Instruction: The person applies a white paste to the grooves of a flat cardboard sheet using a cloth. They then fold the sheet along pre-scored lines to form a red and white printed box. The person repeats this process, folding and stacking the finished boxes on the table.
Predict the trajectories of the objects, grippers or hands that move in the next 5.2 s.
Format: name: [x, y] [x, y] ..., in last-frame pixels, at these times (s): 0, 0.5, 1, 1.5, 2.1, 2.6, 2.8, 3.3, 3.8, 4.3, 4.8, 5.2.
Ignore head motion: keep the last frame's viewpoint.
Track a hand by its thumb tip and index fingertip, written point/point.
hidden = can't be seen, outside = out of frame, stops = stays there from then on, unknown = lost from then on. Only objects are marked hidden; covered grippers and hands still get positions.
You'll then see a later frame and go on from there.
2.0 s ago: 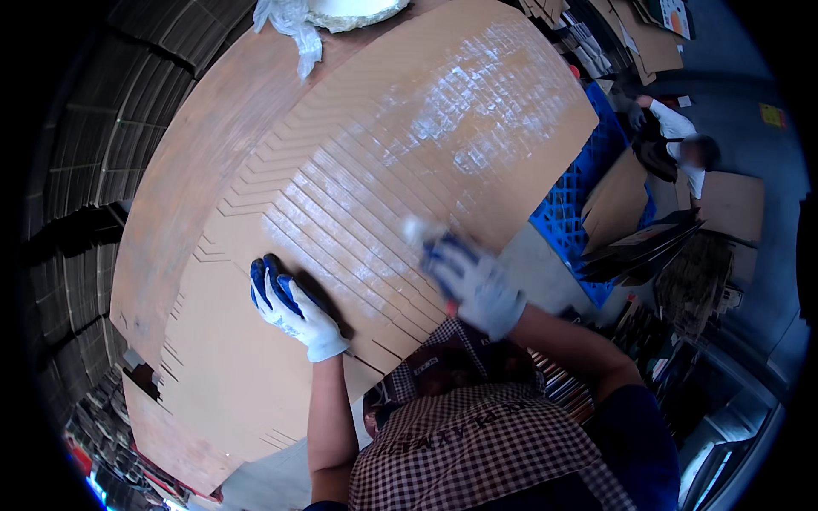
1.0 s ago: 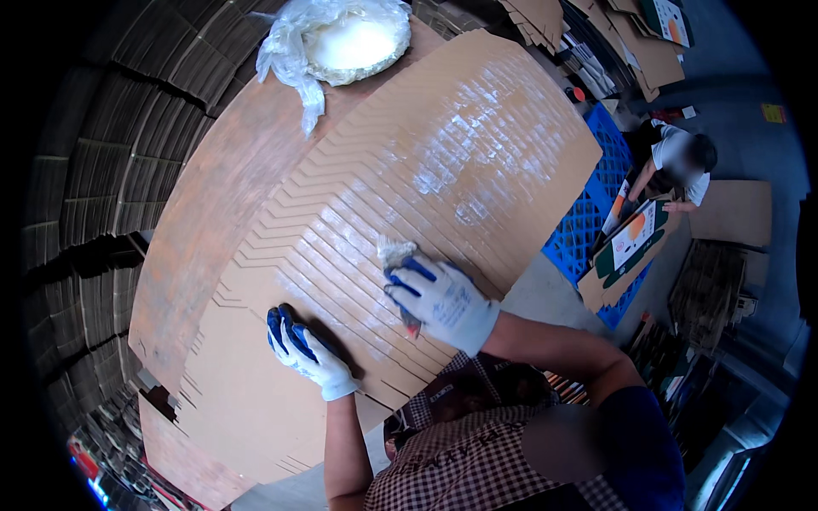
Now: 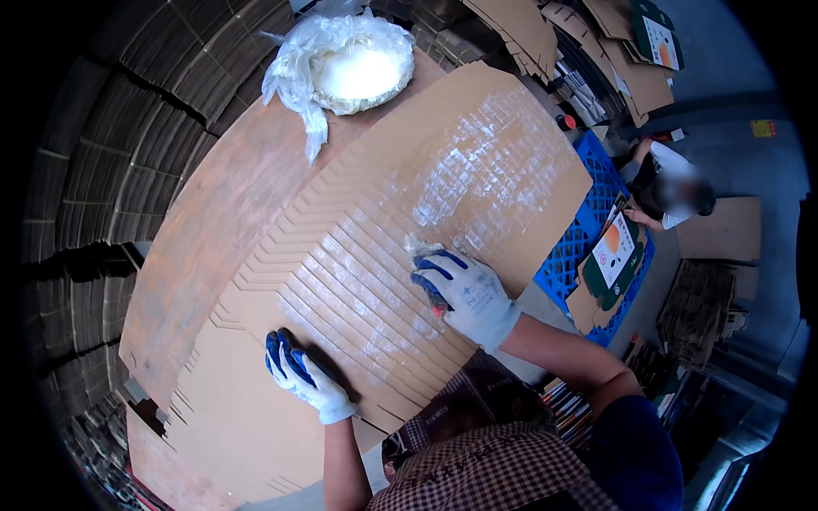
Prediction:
paste brush with red-tipped handle: [427, 266] [462, 220] [444, 210] [406, 208] [393, 175] [350, 215] [381, 211] [475, 289] [457, 340] [440, 351] [432, 372] [471, 319]
right hand: [430, 300]/[416, 271] [456, 239]/[454, 212] [449, 227]/[449, 198] [396, 224]/[410, 198] [375, 188]/[398, 162] [340, 214]/[360, 198] [369, 218]/[397, 191] [467, 298]/[485, 271] [457, 352]/[470, 322] [438, 368]/[443, 339] [436, 400]/[430, 375] [462, 339]/[479, 313]

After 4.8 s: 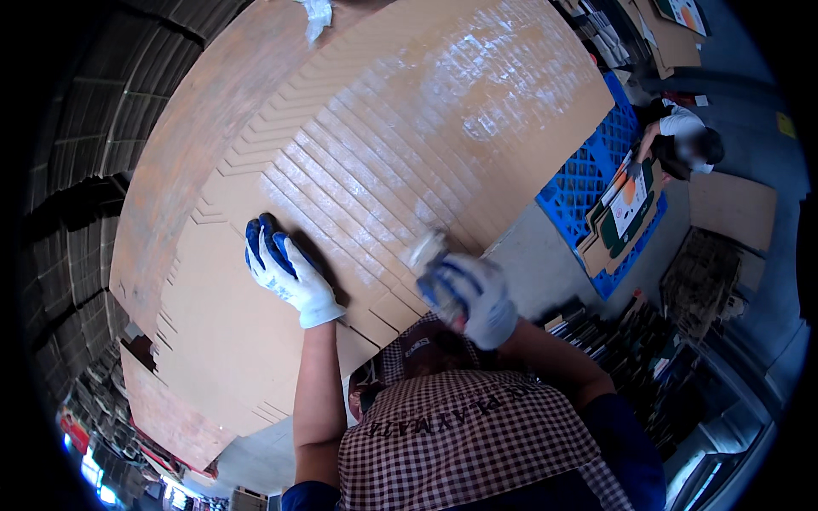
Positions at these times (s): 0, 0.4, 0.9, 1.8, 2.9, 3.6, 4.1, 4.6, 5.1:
paste brush with red-tipped handle: [436, 270] [486, 208] [439, 204] [476, 153] [415, 148] [424, 55] [432, 35] [442, 27] [492, 1]
right hand: [439, 306]/[434, 271] [474, 232]/[496, 200] [434, 225]/[443, 185] [483, 206]/[467, 173] [424, 191]/[403, 167] [419, 57]/[440, 47] [417, 37]/[444, 25] [432, 26]/[461, 18] outside

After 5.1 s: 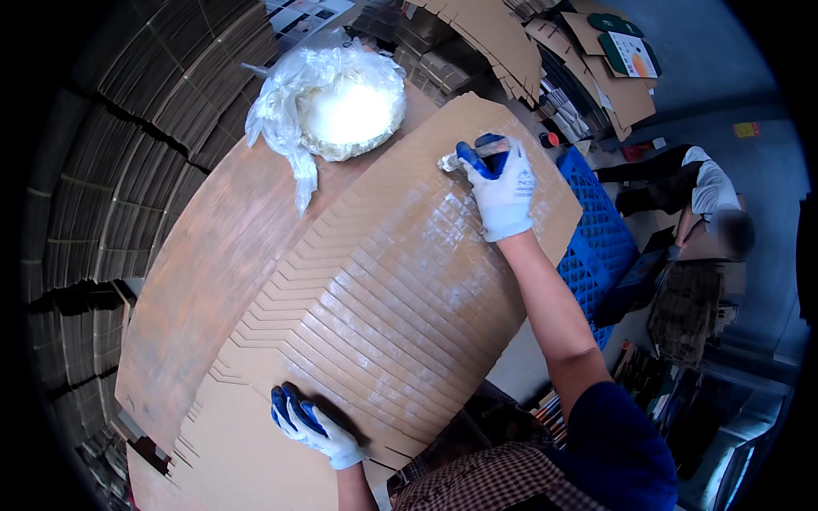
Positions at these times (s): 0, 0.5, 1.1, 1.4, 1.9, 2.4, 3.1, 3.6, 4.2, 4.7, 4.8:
paste brush with red-tipped handle: [468, 156] [451, 169] [473, 218] [449, 275] [477, 196] [494, 260] [548, 271] [575, 288] [500, 320] [497, 328] [483, 345]
left hand: [308, 406]/[286, 390] [308, 406]/[288, 390] [304, 404]/[285, 388] [304, 402]/[284, 386] [295, 401]/[275, 386] [305, 401]/[282, 383] [496, 370]/[484, 340] [522, 338]/[514, 308] [517, 348]/[509, 324] [524, 342]/[516, 315] [523, 342]/[514, 316]
right hand: [454, 156]/[481, 143] [444, 169]/[468, 155] [462, 227]/[479, 205] [455, 301]/[444, 281] [471, 215]/[467, 192] [490, 262]/[495, 246] [556, 267]/[547, 255] [580, 296]/[585, 275] [505, 325]/[517, 292] [503, 343]/[502, 317] [493, 363]/[487, 338]

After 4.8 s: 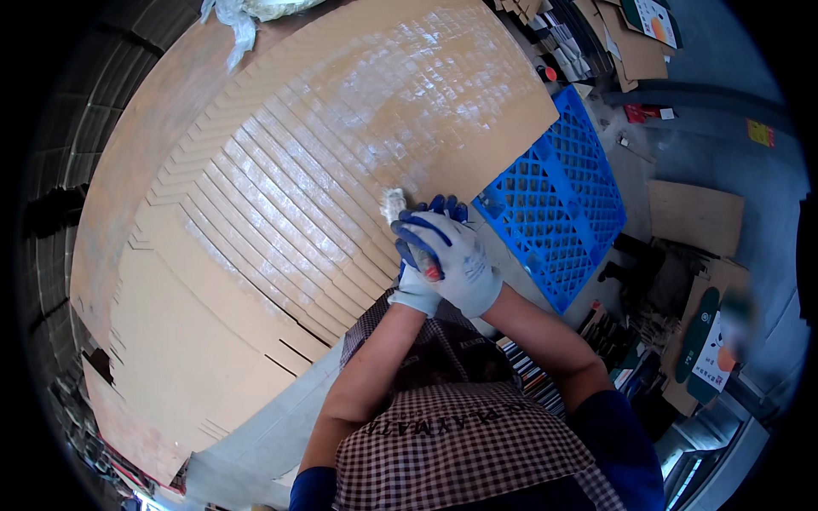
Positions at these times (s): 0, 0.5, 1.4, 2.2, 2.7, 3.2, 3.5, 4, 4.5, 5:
paste brush with red-tipped handle: [404, 226] [419, 203] [396, 171] [423, 187] [462, 171] [532, 138] [460, 185] [476, 152] [493, 104] [430, 130]
left hand: [464, 242]/[457, 210] [460, 236]/[455, 206] [433, 218]/[443, 191] [454, 250]/[451, 215] [460, 249]/[455, 213] [465, 255]/[459, 212] [492, 223]/[487, 187] [487, 223]/[482, 198] [507, 201]/[498, 172] [503, 203]/[491, 181]
right hand: [417, 253]/[407, 216] [414, 239]/[418, 198] [409, 218]/[388, 191] [436, 233]/[415, 205] [469, 213]/[452, 183] [542, 177]/[530, 144] [485, 229]/[466, 208] [496, 184]/[479, 168] [501, 144]/[485, 125] [450, 162]/[431, 146]

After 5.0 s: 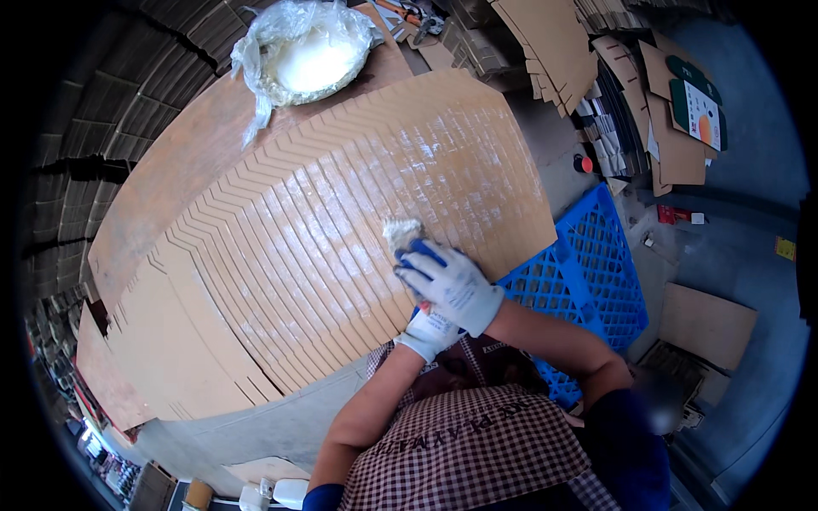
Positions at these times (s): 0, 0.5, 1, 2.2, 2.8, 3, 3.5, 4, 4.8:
paste brush with red-tipped handle: [408, 250] [433, 191] [429, 151] [423, 119] [434, 113] [476, 103] [469, 115] [472, 102] [459, 150]
left hand: [475, 317]/[472, 293] [480, 320]/[480, 289] [481, 324]/[482, 290] [482, 326]/[487, 288] [477, 327]/[485, 287] [478, 326]/[484, 287] [476, 328]/[478, 293] [479, 322]/[483, 288] [483, 321]/[489, 284]
right hand: [417, 284]/[404, 267] [438, 226]/[426, 204] [424, 160]/[438, 140] [414, 123]/[438, 109] [427, 113]/[452, 103] [470, 104]/[493, 96] [464, 118]/[481, 109] [461, 106]/[482, 92] [454, 153]/[465, 135]

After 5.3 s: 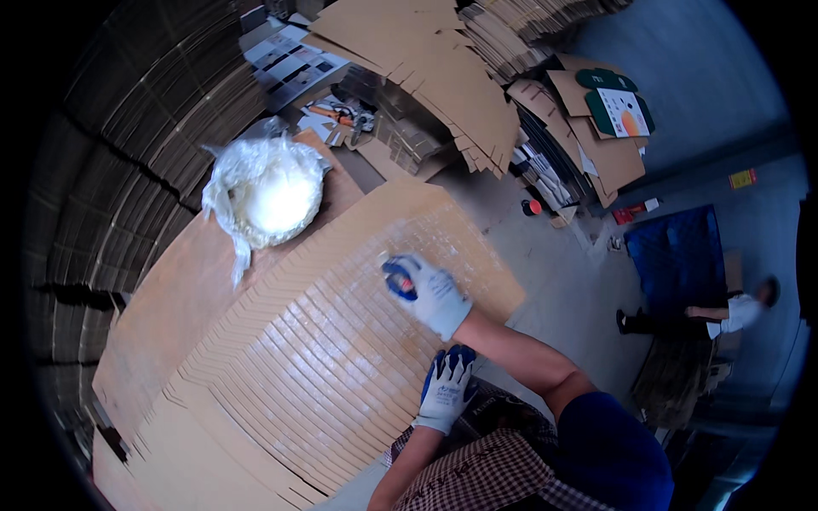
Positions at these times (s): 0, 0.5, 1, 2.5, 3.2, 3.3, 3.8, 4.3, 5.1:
paste brush with red-tipped handle: [394, 270] [497, 255] [482, 302] [462, 288] [530, 258] [518, 262] [513, 236] [370, 233] [213, 346]
left hand: [477, 386]/[469, 356] [470, 388]/[463, 355] [469, 388]/[461, 356] [467, 390]/[460, 359] [538, 316]/[536, 301] [538, 306]/[536, 293] [539, 293]/[539, 281] [528, 363]/[525, 350] outside
right hand: [393, 289]/[393, 263] [487, 268]/[494, 258] [472, 309]/[481, 292] [463, 312]/[451, 289] [522, 270]/[527, 259] [510, 274]/[518, 260] [503, 254]/[509, 235] [382, 242]/[371, 216] [265, 419]/[243, 405]

